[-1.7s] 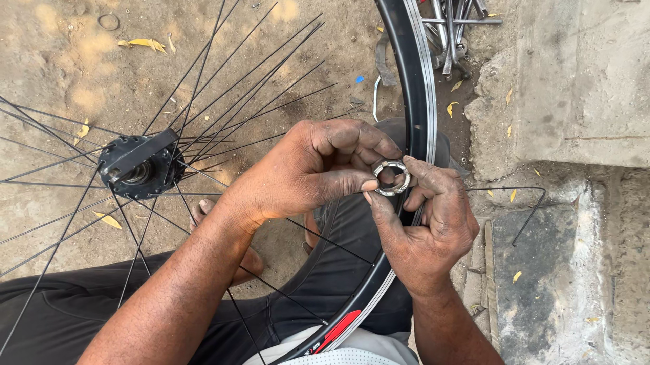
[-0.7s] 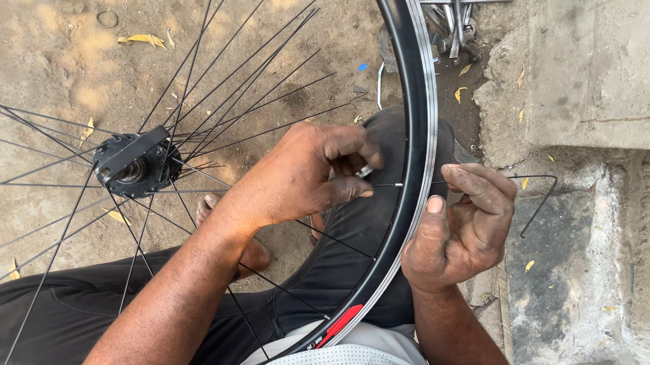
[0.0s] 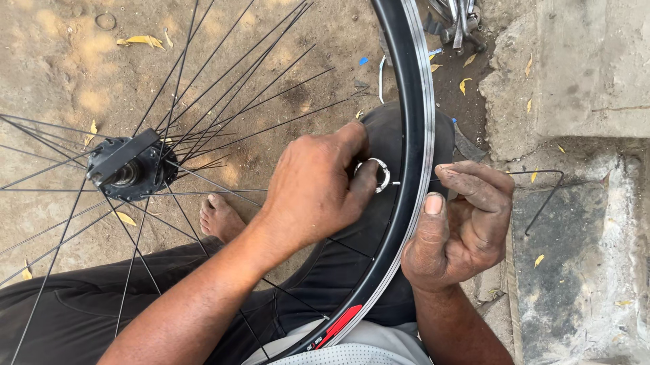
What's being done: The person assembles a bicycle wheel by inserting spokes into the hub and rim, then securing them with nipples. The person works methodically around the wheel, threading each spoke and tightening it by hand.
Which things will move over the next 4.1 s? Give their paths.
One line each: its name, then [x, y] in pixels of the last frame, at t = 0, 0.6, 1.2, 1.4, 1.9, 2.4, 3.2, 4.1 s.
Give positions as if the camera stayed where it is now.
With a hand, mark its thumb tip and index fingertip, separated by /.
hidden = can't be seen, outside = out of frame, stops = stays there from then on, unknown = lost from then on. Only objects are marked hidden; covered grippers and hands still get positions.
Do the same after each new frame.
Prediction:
black bicycle wheel with spokes: [132, 167] [132, 165] [132, 165] [129, 164] [139, 169] [156, 191] [134, 172] [125, 166]
round silver spoke wrench: [373, 175] [380, 183] [378, 183] [386, 185] [390, 193] [392, 211] [385, 183] [376, 184]
bent spoke wire tool: [523, 172] [522, 172] [519, 170] [523, 169] [536, 190] [530, 186] [522, 181] [499, 179]
left hand: [373, 169]/[359, 159] [382, 207]/[373, 181] [378, 205]/[373, 184] [383, 204]/[378, 186] [395, 190]/[386, 172] [373, 224]/[398, 187] [387, 209]/[373, 178] [370, 206]/[381, 167]
right hand: [438, 197]/[454, 174] [438, 197]/[450, 178] [441, 197]/[451, 180] [445, 197]/[455, 177] [438, 186]/[443, 172] [441, 199]/[445, 183] [408, 255]/[414, 249] [572, 180]/[551, 167]

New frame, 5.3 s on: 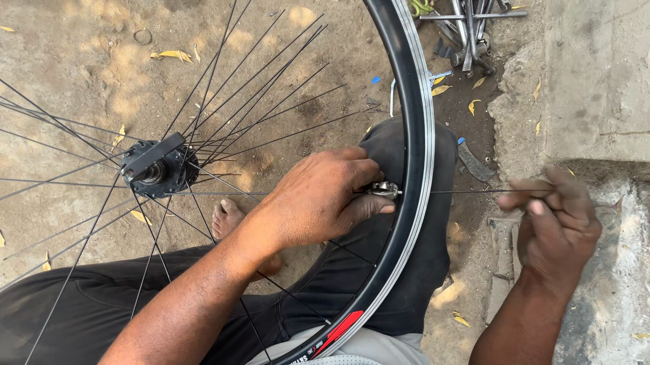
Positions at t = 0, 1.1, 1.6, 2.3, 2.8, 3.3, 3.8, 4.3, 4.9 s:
black bicycle wheel with spokes: [158, 167] [168, 172] [164, 179] [167, 176] [164, 176] [173, 189] [218, 168] [169, 187] [117, 191]
round silver spoke wrench: [382, 190] [396, 188] [391, 191] [402, 141] [423, 145] [419, 83] [416, 43] [440, 65] [385, 210]
bent spoke wire tool: [485, 191] [506, 195] [496, 199] hidden hidden hidden hidden hidden hidden
left hand: [390, 209]/[370, 191] [399, 198]/[391, 186] [391, 193]/[380, 184] [403, 170]/[391, 151] [422, 180]/[415, 152] [425, 205]/[408, 163] [372, 195]/[347, 179] [36, 306]/outside outside
right hand: [532, 200]/[547, 176] [557, 211]/[544, 202] [594, 217]/[552, 215] [451, 229]/[450, 225] [507, 185]/[509, 170] [452, 133]/[449, 122] [412, 37]/[402, 66] [429, 49]/[420, 75] [375, 195]/[379, 192]

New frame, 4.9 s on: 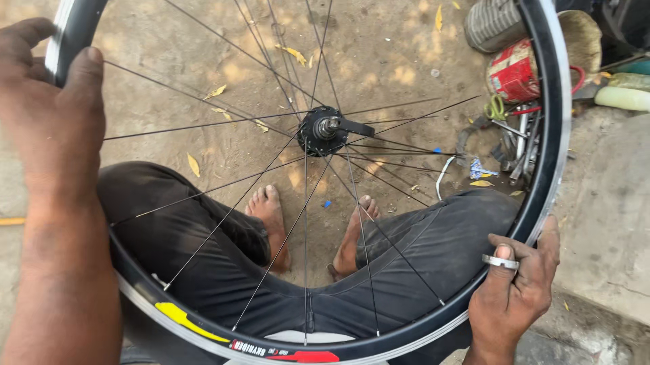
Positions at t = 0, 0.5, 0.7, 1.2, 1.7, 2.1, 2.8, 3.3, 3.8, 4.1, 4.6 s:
black bicycle wheel with spokes: [322, 132] [333, 143] [324, 139] [321, 139] [336, 143] [333, 139] [334, 145] [329, 150] [325, 151] stops
round silver spoke wrench: [500, 262] [415, 156] [398, 153] [378, 176] [376, 158] [393, 144] hidden hidden hidden hidden hidden
left hand: [90, 71]/[55, 42] [126, 89]/[95, 66] [109, 98]/[77, 74] [241, 111]/[237, 104] [351, 107]/[340, 104] [334, 94]/[325, 96] [338, 91]/[328, 95] [374, 147]/[369, 142] [414, 159]/[416, 146] [413, 171]/[418, 158] [418, 204]/[416, 193]
right hand: [502, 247]/[498, 247] [414, 151]/[403, 132] [397, 152]/[394, 140] [387, 175]/[371, 163] [383, 154]/[377, 150] [398, 145]/[373, 136] [356, 151]/[359, 140] [446, 115]/[450, 106] [450, 145]/[453, 133] [468, 110]/[473, 96] [529, 77]/[526, 81]

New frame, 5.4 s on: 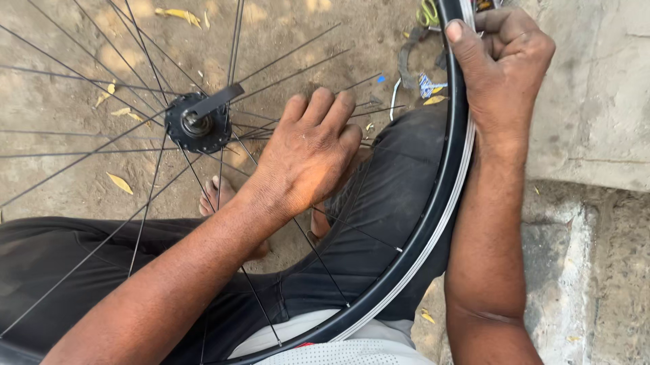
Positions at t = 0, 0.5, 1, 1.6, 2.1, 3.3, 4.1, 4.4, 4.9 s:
black bicycle wheel with spokes: [198, 123] [191, 119] [187, 123] [275, 123] [309, 115] [270, 104] [176, 166] [172, 166] [160, 135]
bent spoke wire tool: hidden hidden hidden [450, 204] [395, 235] hidden hidden hidden hidden
left hand: [355, 154]/[342, 132] [374, 180]/[371, 170] [392, 177]/[379, 171] [348, 171]/[350, 158] [331, 172]/[324, 160] [397, 200]/[396, 185] [388, 215]/[379, 201] [378, 207]/[378, 194] [372, 181]/[373, 175]
right hand: [462, 21]/[471, 28] [447, 30]/[469, 55] [442, 39]/[460, 33] [406, 168]/[412, 170] [371, 237]/[375, 240] [374, 159]/[381, 158] [402, 206]/[404, 186] [396, 216]/[392, 177] [413, 190]/[409, 177]

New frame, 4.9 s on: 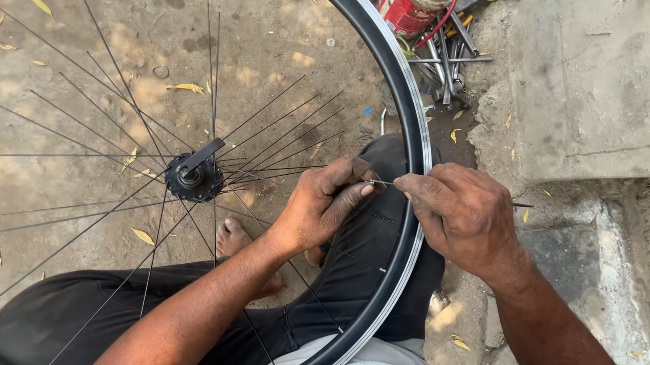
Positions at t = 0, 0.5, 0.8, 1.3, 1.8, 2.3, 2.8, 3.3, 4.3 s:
black bicycle wheel with spokes: [194, 176] [195, 178] [195, 178] [197, 175] [191, 172] [181, 155] [181, 164] stops
bent spoke wire tool: hidden [534, 205] [554, 206] [519, 210] [427, 194] [404, 193] [460, 194] [457, 195] [451, 196]
small silver spoke nipple: [371, 182] [374, 184] [374, 184] [376, 190] [380, 192] hidden hidden hidden hidden
left hand: [371, 189]/[372, 184] [372, 189]/[374, 182] [371, 189]/[372, 180] [374, 195]/[374, 188] [377, 197]/[370, 188] [370, 200]/[374, 192] [367, 201]/[368, 189] [372, 203]/[381, 187] [367, 203]/[371, 190]
right hand: [409, 191]/[402, 181] [413, 196]/[402, 184] [415, 196]/[402, 186] [412, 201]/[415, 191] [410, 198]/[412, 186] [423, 205]/[424, 194] [551, 195]/[538, 200] [559, 210]/[555, 209] [516, 205]/[512, 207]

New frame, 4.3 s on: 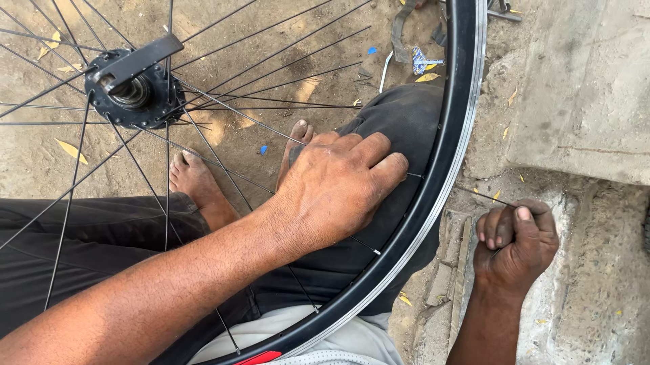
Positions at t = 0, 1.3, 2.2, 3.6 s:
black bicycle wheel with spokes: [134, 89] [129, 92] [132, 88] [167, 84]
left hand: [379, 185]/[388, 171] [378, 187]/[408, 160] [379, 185]/[390, 167] [393, 189]/[418, 166]
right hand: [521, 210]/[517, 212] [531, 217]/[532, 228] [532, 199]/[534, 205] [544, 220]/[533, 209]

